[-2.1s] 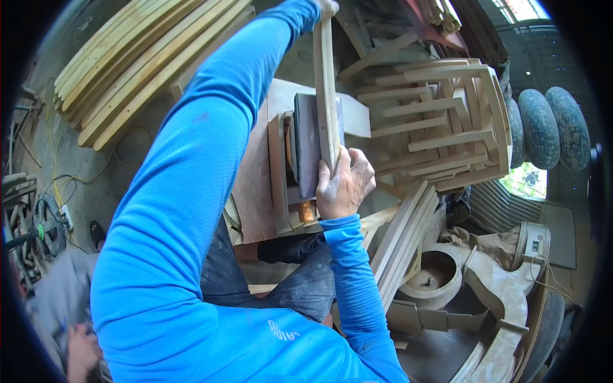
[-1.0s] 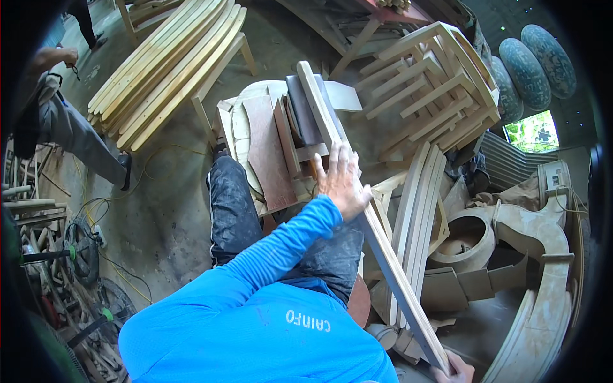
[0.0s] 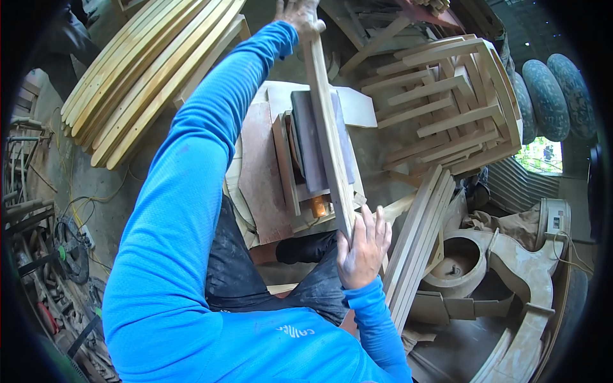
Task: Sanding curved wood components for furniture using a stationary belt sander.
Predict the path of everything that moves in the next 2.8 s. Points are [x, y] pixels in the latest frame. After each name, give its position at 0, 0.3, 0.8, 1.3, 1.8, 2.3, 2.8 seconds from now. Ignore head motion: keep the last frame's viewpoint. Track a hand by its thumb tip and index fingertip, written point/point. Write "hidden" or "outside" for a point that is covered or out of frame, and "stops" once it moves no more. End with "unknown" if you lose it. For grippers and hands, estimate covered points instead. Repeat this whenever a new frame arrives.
curved wooden slat: [324, 105] [321, 82] [326, 41] [305, 29] [324, 102] [317, 35] [449, 11]
left hand: [322, 25]/outside [319, 5]/outside outside outside [325, 52]/[300, 45] outside unknown
right hand: [344, 235]/[359, 215] [333, 185]/[348, 163] [322, 124]/[340, 103] [302, 142]/[323, 114] [345, 224]/[357, 197] [321, 129]/[337, 104] [323, 132]/[353, 99]

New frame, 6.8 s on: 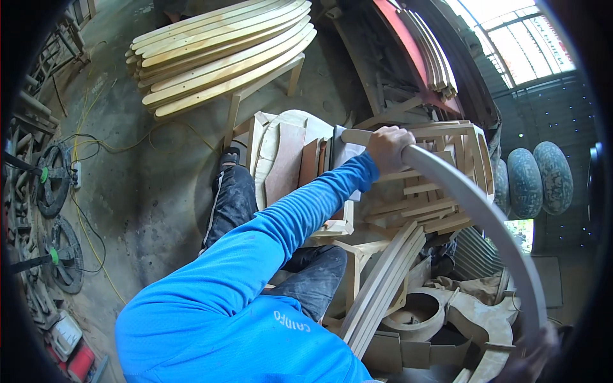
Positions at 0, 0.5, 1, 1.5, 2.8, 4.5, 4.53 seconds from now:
curved wooden slat: [465, 190] [372, 250] [359, 239] [362, 173] [310, 223] [382, 246] [383, 250]
left hand: [411, 158]/[409, 147] [385, 218]/[384, 189] [366, 185]/[367, 160] [354, 187]/[353, 154] [308, 100]/[282, 19] [374, 210]/[393, 204] [374, 211]/[391, 206]

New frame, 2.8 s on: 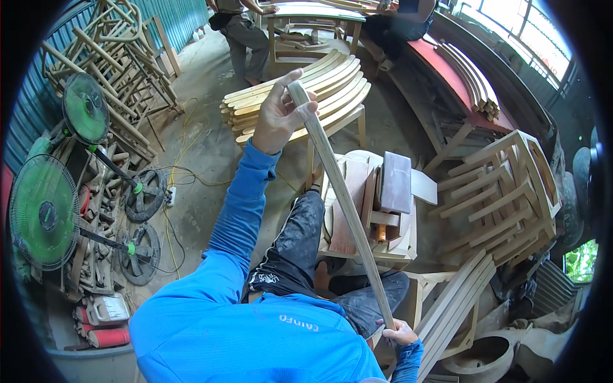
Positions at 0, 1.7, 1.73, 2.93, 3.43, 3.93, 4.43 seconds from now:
curved wooden slat: [347, 206] [429, 250] [430, 254] [471, 226] [510, 208] [495, 165] [426, 261]
left hand: [314, 105]/[298, 72] [422, 218]/[437, 209] [423, 220]/[437, 212] [429, 187]/[429, 173] [436, 196]/[435, 185] [436, 175]/[434, 162] [414, 234]/[428, 210]
right hand: [382, 331]/[378, 323] [413, 347]/[433, 335] [412, 349]/[431, 337] [488, 303]/[508, 252] [555, 261]/[558, 211] [559, 189]/[550, 143] [412, 349]/[423, 337]

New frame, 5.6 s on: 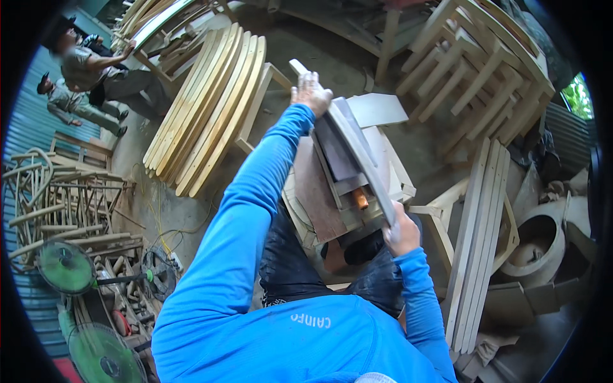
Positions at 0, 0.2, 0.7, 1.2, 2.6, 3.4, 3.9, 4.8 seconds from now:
curved wooden slat: [351, 139] [352, 160] [368, 215] [313, 133] [311, 121] [342, 144] [320, 100] [326, 67]
left hand: [327, 91]/[312, 73] [317, 102]/[307, 86] [338, 143]/[324, 113] [272, 65]/[271, 61] [312, 83]/[296, 69] [332, 110]/[308, 88] [304, 66]/[290, 60] [316, 62]/[301, 52]
right hand: [387, 222]/[392, 203] [400, 265]/[407, 246] [413, 322]/[420, 308] [373, 230]/[381, 213] [352, 193]/[362, 178] [373, 236]/[380, 211] [341, 161]/[347, 134] [321, 102]/[327, 85]

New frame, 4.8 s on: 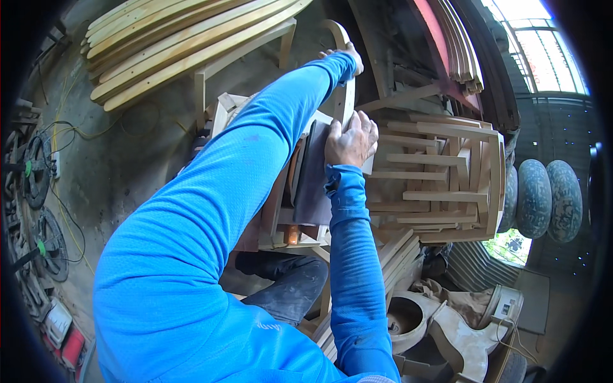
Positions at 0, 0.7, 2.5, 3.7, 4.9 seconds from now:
curved wooden slat: [347, 77] [330, 223] [318, 90] [320, 219] [348, 88]
left hand: [335, 58]/[329, 35] [344, 216]/[342, 165] [306, 33]/[308, 33] [327, 213]/[329, 172] [357, 57]/[352, 59]
right hand: [323, 115]/[342, 103] [305, 308]/[322, 295] [306, 179]/[323, 156] [272, 292]/[292, 283] [328, 139]/[351, 126]

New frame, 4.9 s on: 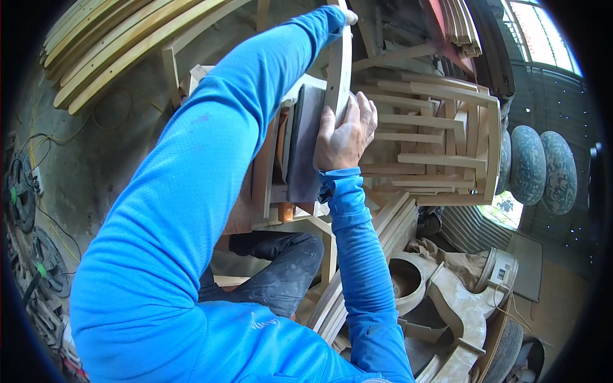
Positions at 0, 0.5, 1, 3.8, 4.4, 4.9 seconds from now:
curved wooden slat: [340, 53] [428, 38] [543, 225] [428, 304] [438, 335] [465, 339]
left hand: [348, 20]/[342, 23] [482, 13]/outside [506, 228]/[539, 203] [377, 208]/[386, 192] [394, 209]/[404, 201] [415, 185]/[433, 174]
right hand: [322, 109]/[347, 94] [343, 88]/[387, 79] [528, 280]/[537, 230] unknown

